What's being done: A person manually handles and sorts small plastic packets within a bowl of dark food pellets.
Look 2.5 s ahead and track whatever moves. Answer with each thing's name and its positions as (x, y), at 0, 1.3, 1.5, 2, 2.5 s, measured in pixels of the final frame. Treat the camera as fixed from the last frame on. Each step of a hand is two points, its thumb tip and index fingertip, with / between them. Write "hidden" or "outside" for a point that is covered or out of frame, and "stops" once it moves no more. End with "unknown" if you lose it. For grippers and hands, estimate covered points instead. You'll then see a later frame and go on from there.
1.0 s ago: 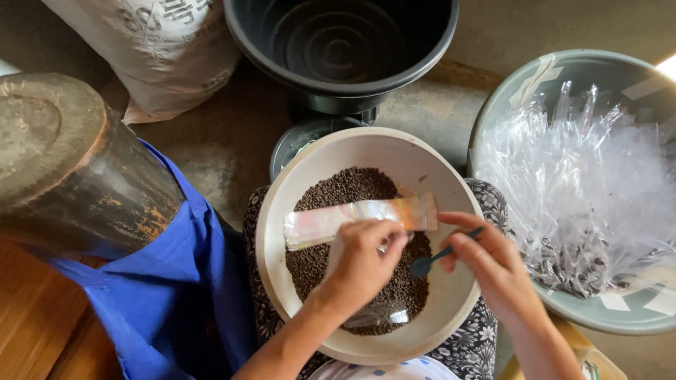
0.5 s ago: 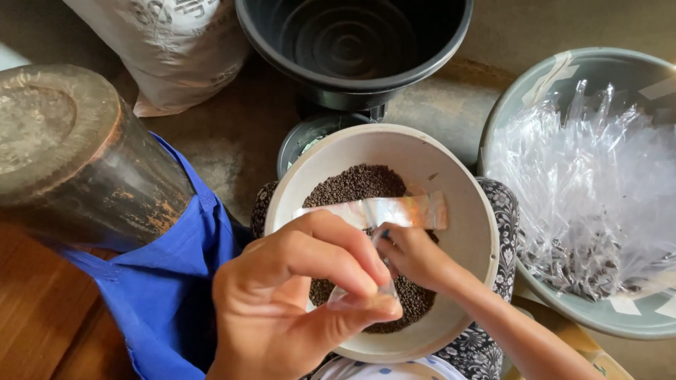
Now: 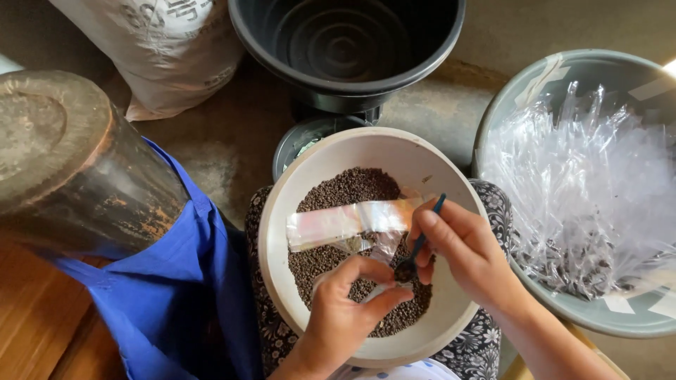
small blue plastic spoon: (421, 239) (375, 276) (356, 272) (376, 239) (425, 245)
small clear plastic packet: hidden (354, 250) (344, 254) (352, 278) (377, 256)
left hand: (410, 294)/(390, 280) (353, 242)/(348, 225) (341, 245)/(343, 237) (363, 343)/(323, 335) (408, 303)/(385, 292)
right hand: (423, 216)/(416, 240) (376, 255)/(363, 231) (355, 268)/(356, 271) (364, 252)/(363, 257) (426, 226)/(416, 244)

